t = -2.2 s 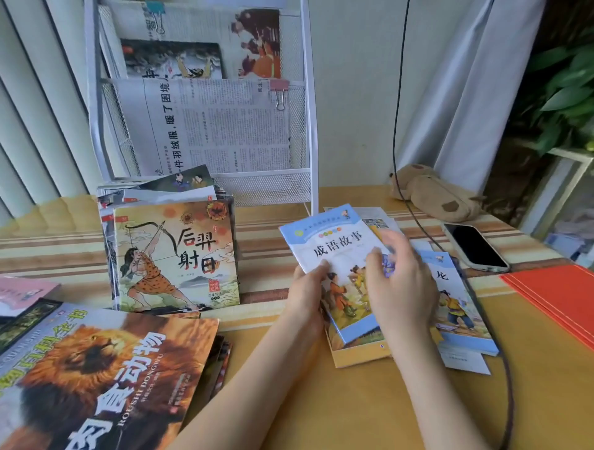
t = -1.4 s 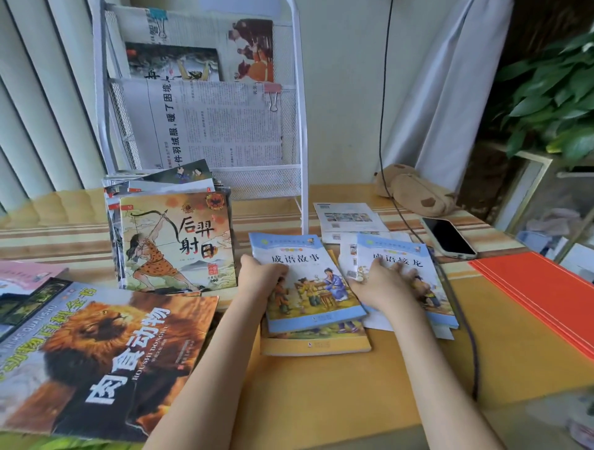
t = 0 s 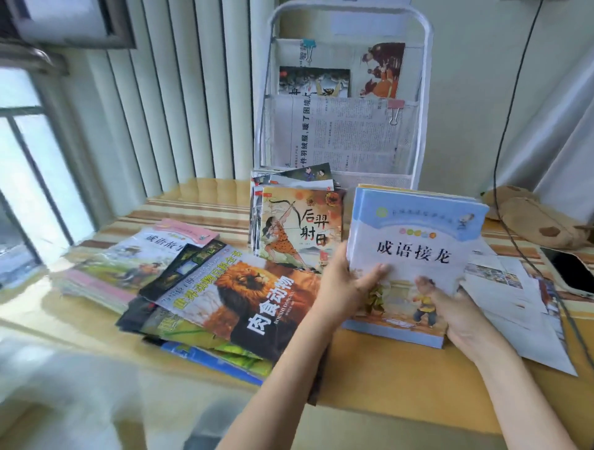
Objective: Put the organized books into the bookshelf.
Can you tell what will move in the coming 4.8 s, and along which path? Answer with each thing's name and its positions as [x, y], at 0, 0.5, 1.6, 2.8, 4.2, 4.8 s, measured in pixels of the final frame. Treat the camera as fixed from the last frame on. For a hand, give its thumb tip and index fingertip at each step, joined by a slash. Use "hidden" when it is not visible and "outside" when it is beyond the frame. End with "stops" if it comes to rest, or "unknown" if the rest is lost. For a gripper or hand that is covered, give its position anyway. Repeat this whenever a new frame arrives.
blue book titled 成语接龙: [408, 267] [223, 212] [177, 243] stops
bunch of thin picture books with white backs and 东郭先生和狼 cover: [506, 297] [506, 297] [506, 297] [473, 282] [461, 271] [456, 263]
left hand: [387, 262]/[366, 245] [186, 194]/[186, 200] [143, 229]/[148, 209] [471, 341]/[470, 280] [464, 320]/[452, 272] [466, 302]/[451, 251]
right hand: [410, 277]/[412, 267] [275, 216]/[257, 225] [193, 259]/[191, 258] [487, 267]/[490, 276] [497, 250]/[487, 267] [468, 270]/[470, 271]

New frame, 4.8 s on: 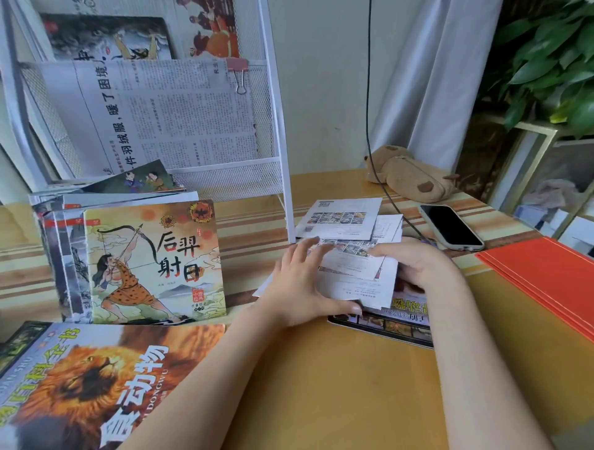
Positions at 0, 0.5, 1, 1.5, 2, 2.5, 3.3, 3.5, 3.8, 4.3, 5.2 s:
bunch of thin picture books with white backs and 东郭先生和狼 cover: [343, 258] [338, 258] [330, 255] [337, 261] [332, 259] [325, 231] [327, 237] [326, 238] [333, 233] [338, 228] [342, 229]
left hand: [359, 309]/[338, 241] [369, 282]/[346, 280] [329, 302]/[340, 295] [329, 289]/[341, 240] [333, 286]/[343, 266] [334, 230]/[304, 190] [303, 226]/[281, 203] [312, 243]/[289, 206] [276, 205]/[299, 212] [272, 215]/[278, 213] [302, 220]/[310, 218]
right hand: [360, 256]/[364, 253] [375, 243]/[383, 246] [344, 239]/[343, 213] [353, 247]/[354, 276] [361, 260]/[351, 282] [352, 239]/[353, 245] [354, 216]/[351, 211] [339, 229]/[344, 227] [353, 216]/[356, 217] [366, 214]/[369, 211] [378, 215]/[368, 213]

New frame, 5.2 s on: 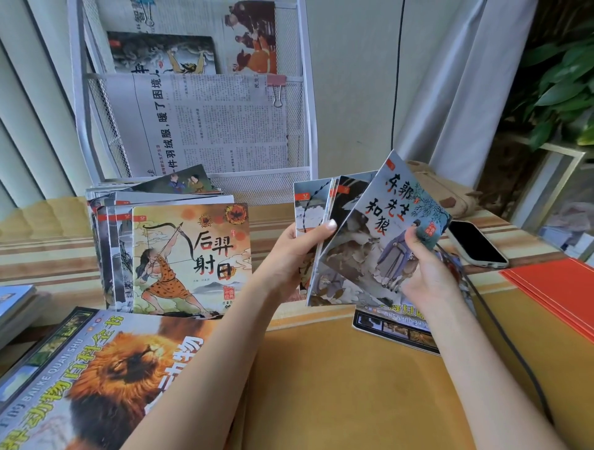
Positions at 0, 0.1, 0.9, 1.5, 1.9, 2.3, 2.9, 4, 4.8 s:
bunch of thin picture books with white backs and 东郭先生和狼 cover: [371, 237] [370, 236] [360, 240] [359, 234] [340, 251] [336, 255] [332, 255] [194, 228] [195, 257]
left hand: [334, 226]/[339, 225] [326, 222]/[333, 225] [326, 223]/[339, 230] [313, 209]/[336, 224] [331, 252]/[330, 236] [326, 249]/[311, 234] [310, 245]/[281, 224] [113, 241]/[87, 204] [121, 278]/[101, 308]
right hand: [404, 226]/[394, 224] [402, 226]/[392, 226] [384, 235]/[379, 222] [384, 236]/[386, 220] [372, 245]/[366, 225] [362, 241]/[361, 242] [357, 243]/[358, 235] [218, 223]/[231, 245] [222, 255]/[235, 271]

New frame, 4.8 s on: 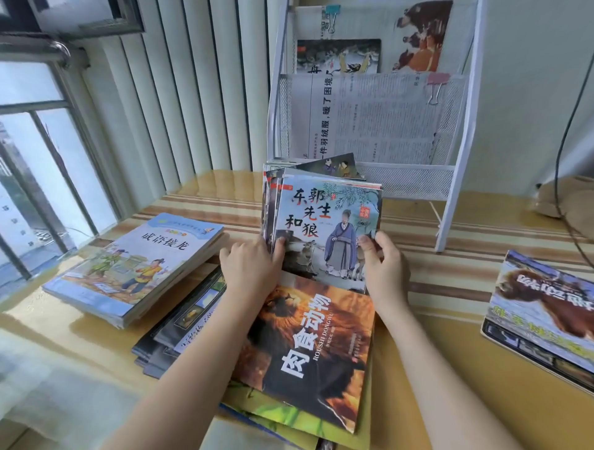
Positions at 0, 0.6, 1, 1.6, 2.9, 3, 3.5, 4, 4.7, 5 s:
bunch of thin picture books with white backs and 东郭先生和狼 cover: [327, 232] [306, 230] [306, 230] [310, 231] [310, 231] [310, 231] [310, 231] [315, 239] [404, 224] [491, 317]
stack of picture books with archer cover 后羿射日: [311, 174] [311, 174] [311, 174] [311, 174] [311, 174] [311, 174] [311, 174] [365, 202] [476, 136] [546, 251]
animal book with camel cover: [548, 311] [548, 311] [560, 320] [491, 276] [287, 336] [285, 334] [283, 341] [292, 324] stops
left hand: [279, 234]/[260, 253] [289, 247]/[256, 231] [386, 248]/[373, 223] [453, 303]/[489, 284] [162, 338]/[189, 334] [161, 341]/[187, 341] [190, 314]/[198, 318] [305, 218]/[286, 213] [401, 188]/[377, 176] [474, 278]/[459, 291]
right hand: [361, 233]/[365, 250] [425, 258]/[441, 236] [552, 321]/outside [539, 291]/[557, 286] [351, 299]/[348, 287] [353, 302]/[348, 293] [353, 282]/[368, 254] [328, 227]/[354, 213] [426, 189]/[442, 177] [507, 282]/[527, 308]

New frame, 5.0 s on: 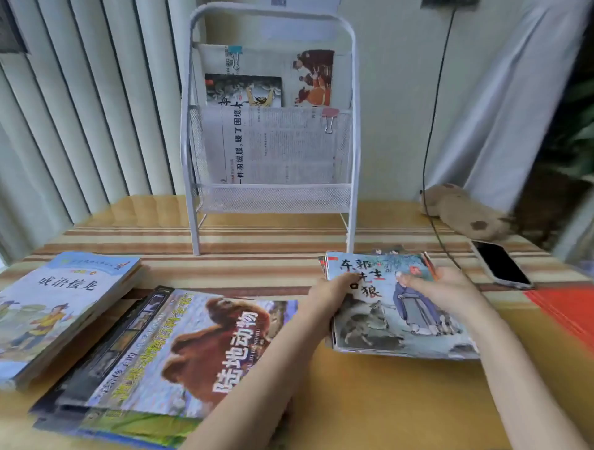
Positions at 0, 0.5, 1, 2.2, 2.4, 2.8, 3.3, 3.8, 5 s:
bunch of thin picture books with white backs and 东郭先生和狼 cover: [394, 304] [389, 320] [372, 322] [372, 322] [372, 322] [372, 322] [372, 322] [372, 322] [395, 396]
stack of picture books with archer cover 后羿射日: [394, 252] [385, 279] [319, 330] [319, 330] [319, 330] [319, 330] [319, 330] [319, 330] [353, 387]
white mesh book rack with clipped newspapers: [272, 125] [272, 125] [272, 125] [278, 137] [278, 137] [269, 134] stops
dark picture book titled 盘古开天辟地: [244, 95] [244, 95] [244, 95] [244, 95] [244, 95] [251, 104] [259, 65] [391, 313] [391, 327]
left hand: [366, 276]/[360, 288] [349, 289]/[341, 292] [276, 225]/[251, 197] [174, 206]/[181, 227] [175, 202]/[172, 222] [196, 82]/[195, 74] [196, 32]/[186, 23] [348, 269]/[335, 268] [371, 300]/[364, 308]
right hand: [393, 275]/[409, 293] [397, 293]/[416, 283] [356, 234]/[373, 216] [381, 215]/[369, 227] [368, 217]/[382, 213] [269, 83]/[291, 78] [290, 23]/[311, 10] [414, 282]/[430, 268] [410, 296]/[431, 288]

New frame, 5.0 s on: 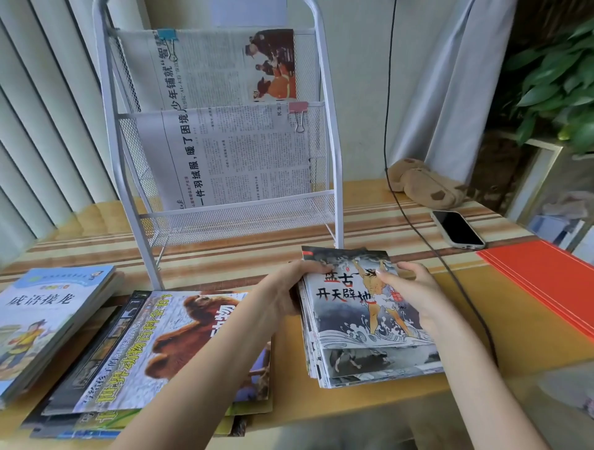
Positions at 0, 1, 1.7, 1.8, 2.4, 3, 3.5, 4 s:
bunch of thin picture books with white backs and 东郭先生和狼 cover: [376, 360] [386, 377] hidden hidden hidden hidden hidden hidden
stack of picture books with archer cover 后羿射日: [313, 353] [319, 389] [345, 234] [346, 239] [351, 228] [353, 373] [357, 371] [360, 369]
dark picture book titled 盘古开天辟地: [362, 299] [364, 306] [357, 291] [359, 297] [354, 290] [351, 308] [353, 307] [356, 290]
left hand: [338, 277]/[334, 285] [333, 273]/[310, 277] [339, 291]/[301, 224] [340, 298]/[310, 247] [347, 278]/[291, 212] [337, 286]/[322, 293] [321, 288]/[315, 292] [331, 293]/[316, 274]
right hand: [375, 269]/[394, 259] [362, 277]/[392, 282] [393, 271]/[385, 243] [392, 278]/[384, 248] [380, 269]/[375, 243] [361, 271]/[394, 273] [365, 283]/[394, 302] [383, 261]/[399, 262]

